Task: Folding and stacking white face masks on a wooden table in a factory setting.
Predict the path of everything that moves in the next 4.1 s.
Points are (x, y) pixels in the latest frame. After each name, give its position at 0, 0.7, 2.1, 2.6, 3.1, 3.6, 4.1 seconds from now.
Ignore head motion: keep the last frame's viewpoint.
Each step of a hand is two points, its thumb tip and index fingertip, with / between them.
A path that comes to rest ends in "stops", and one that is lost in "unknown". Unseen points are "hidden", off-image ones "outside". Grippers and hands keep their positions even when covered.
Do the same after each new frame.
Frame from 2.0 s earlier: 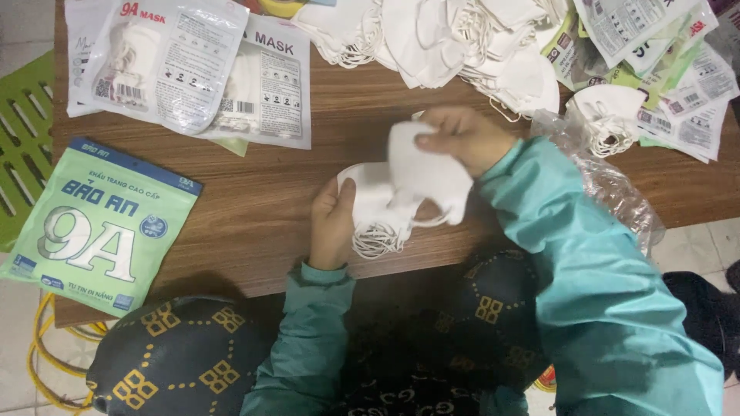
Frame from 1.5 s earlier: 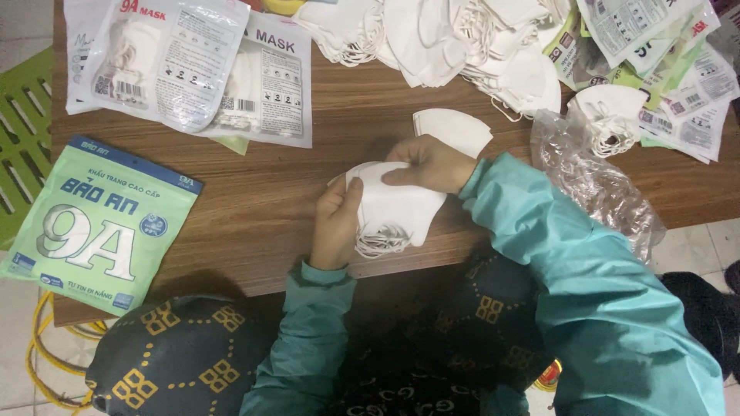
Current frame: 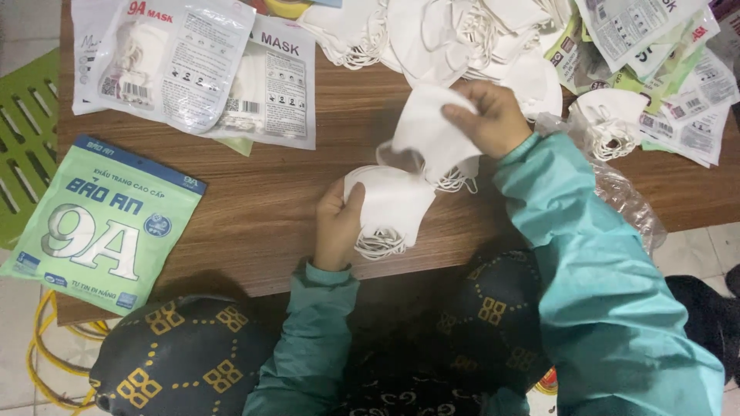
white folded face mask: (435, 129) (396, 201) (391, 204) hidden hidden hidden hidden
white folded face mask: hidden (455, 128) (430, 144) (395, 200) (394, 199) (395, 197) (381, 188)
white folded face mask: hidden hidden hidden (457, 128) (446, 141) (446, 141) (439, 122)
left hand: (360, 184)/(361, 174) (361, 184)/(362, 172) (366, 190)/(371, 179) (363, 183)/(371, 180) (362, 186)/(367, 181) (361, 186)/(364, 173) (341, 182)/(348, 167)
right hand: (438, 115)/(444, 104) (396, 159)/(395, 158) (426, 146)/(432, 126) (399, 161)/(397, 154) (443, 146)/(458, 110) (448, 143)/(457, 114) (466, 93)/(467, 82)

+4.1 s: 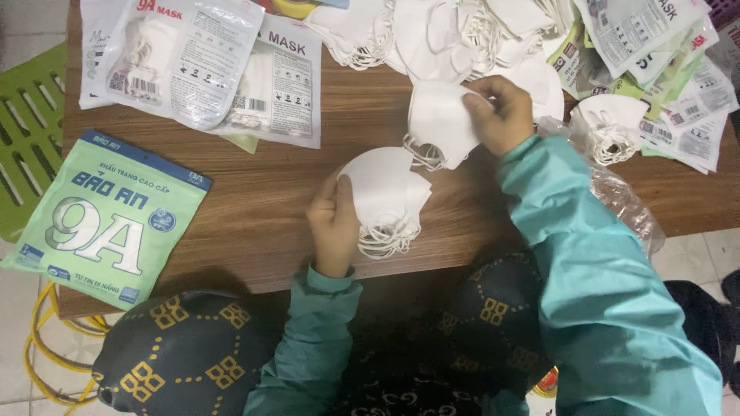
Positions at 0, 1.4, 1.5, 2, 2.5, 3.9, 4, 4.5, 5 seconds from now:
stack of white face masks: (386, 200) (389, 208) (389, 210) (380, 209) (371, 207) (389, 206) (389, 208) (383, 213) (360, 217)
bundle of white face masks: hidden hidden hidden hidden hidden (443, 107) (431, 118) (370, 175) (261, 169)
white folded face mask: (442, 122) (399, 193) (399, 194) (377, 188) (397, 153) (391, 196) (391, 197) hidden hidden
left hand: (345, 178)/(352, 164) (349, 176)/(373, 177) (351, 186)/(370, 189) (324, 170)/(347, 170) (321, 172)/(341, 165) (361, 182)/(368, 174) (366, 178)/(368, 173) (334, 159)/(334, 149) (231, 165)/(222, 155)
right hand: (469, 94)/(470, 84) (400, 161)/(397, 150) (396, 168)/(394, 153) (404, 165)/(404, 152) (431, 124)/(430, 119) (456, 108)/(464, 104) (444, 116)/(451, 106) (392, 169)/(398, 143) (371, 201)/(388, 155)

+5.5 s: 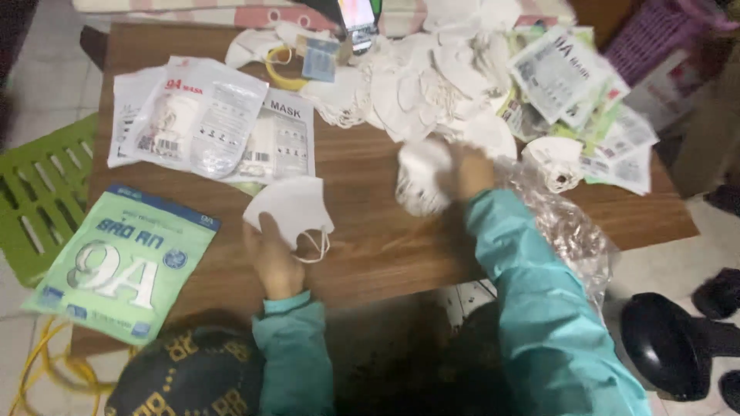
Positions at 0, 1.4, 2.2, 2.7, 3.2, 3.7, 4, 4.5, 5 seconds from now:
stack of white face masks: (423, 177) (442, 152) (455, 146) stops
bundle of white face masks: (291, 210) (364, 225) (386, 190) (380, 177) (393, 192) (386, 185) (393, 196) (396, 191) (396, 199)
white folded face mask: hidden hidden hidden hidden (440, 147) (435, 148) (413, 184) (402, 186) (400, 194)
left hand: (262, 202)/(248, 200) (346, 206)/(351, 200) (374, 165)/(380, 156) (365, 153)/(369, 153) (381, 169)/(384, 169) (369, 166)/(372, 163) (379, 166)/(381, 162) (384, 157)/(387, 157) (381, 176)/(379, 167)
right hand: (442, 173)/(445, 144) (449, 144)/(451, 133) (397, 164)/(397, 158) (410, 144)/(411, 141) (447, 158)/(464, 132) (457, 136)/(457, 130) (424, 163)/(423, 157) (407, 166)/(406, 160) (443, 152)/(451, 128)

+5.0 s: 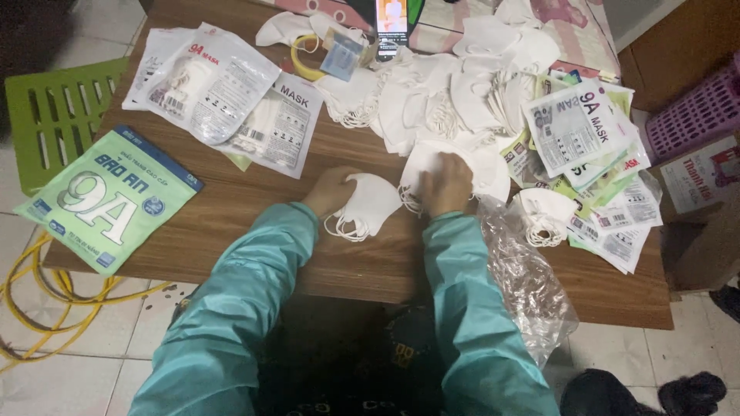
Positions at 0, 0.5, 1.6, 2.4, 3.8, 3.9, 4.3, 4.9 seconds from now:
bundle of white face masks: (368, 205) (360, 201) (360, 213) (356, 213) (353, 219) (362, 216) stops
white folded face mask: (432, 164) (425, 166) (432, 170) (365, 210) hidden hidden hidden hidden
white folded face mask: hidden hidden hidden (437, 163) (381, 206) (369, 211) (364, 211) (363, 210)
left hand: (357, 179)/(361, 171) (340, 180)/(341, 176) (344, 192)/(349, 182) (336, 186)/(343, 180) (340, 189)/(346, 182) (340, 186)/(346, 182) (344, 195)/(348, 183) (343, 196)/(345, 184)
right hand: (426, 173)/(440, 153) (440, 165)/(442, 162) (437, 178)/(455, 152) (378, 198)/(383, 189) (381, 198)/(387, 192) (371, 204)/(376, 199) (384, 184)/(388, 176) (442, 184)/(456, 165)

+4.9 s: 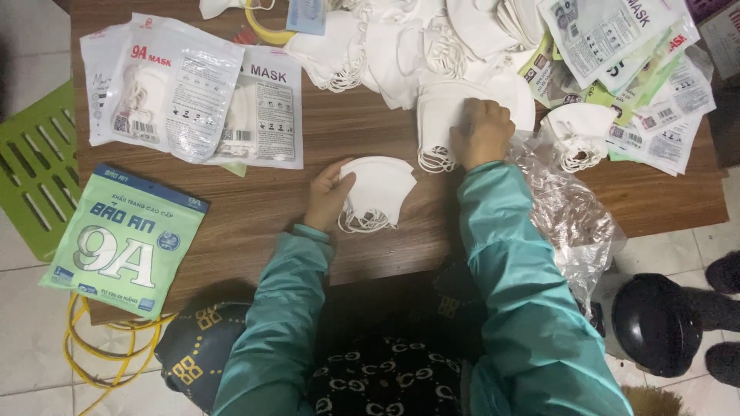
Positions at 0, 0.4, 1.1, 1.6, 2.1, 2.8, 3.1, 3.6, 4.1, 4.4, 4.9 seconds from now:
white folded face mask: (445, 118) (445, 120) (398, 167) (376, 183) (388, 166) (379, 186) (379, 186) (379, 184) (379, 184) hidden hidden
white folded face mask: hidden hidden (452, 112) (452, 112) (452, 112) (445, 116) (443, 119) (441, 117) (431, 126) (383, 180) (378, 186)
right hand: (457, 131)/(469, 105) (458, 128)/(467, 115) (413, 141)/(409, 138) (387, 157)/(383, 158) (405, 142)/(400, 144) (461, 130)/(478, 101) (465, 128)/(479, 107) (479, 102)/(477, 97) (472, 108)/(471, 104) (406, 150)/(404, 145) (459, 130)/(475, 101)

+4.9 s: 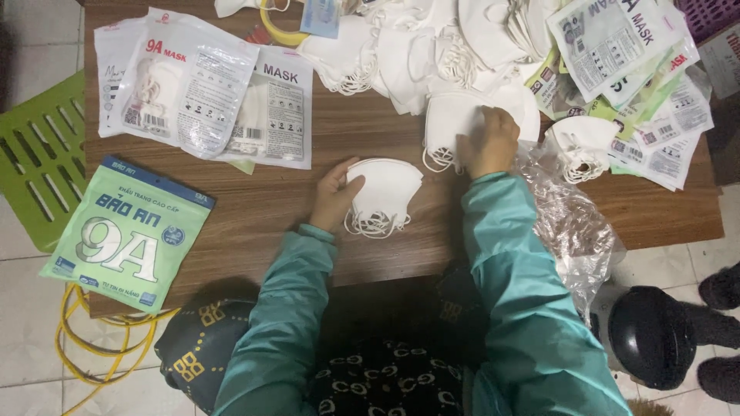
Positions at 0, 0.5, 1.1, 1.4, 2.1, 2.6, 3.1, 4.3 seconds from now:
bundle of white face masks: (384, 195) (383, 196) (377, 200) (381, 196) (359, 216) (360, 205) (365, 202) (357, 188)
white folded face mask: (451, 121) (451, 123) (405, 164) (383, 188) hidden hidden hidden hidden
left hand: (364, 178)/(358, 159) (364, 178)/(359, 160) (353, 169)/(355, 158) (363, 173)/(353, 154) (331, 188)/(336, 180) (329, 191)/(348, 191) (321, 171)/(353, 167) (327, 147)/(336, 153)
right hand: (466, 137)/(483, 110) (478, 122)/(482, 116) (429, 139)/(432, 131) (400, 161)/(401, 155) (376, 204)/(370, 190) (366, 212)/(369, 195) (371, 203)/(365, 176) (355, 186)/(358, 176)

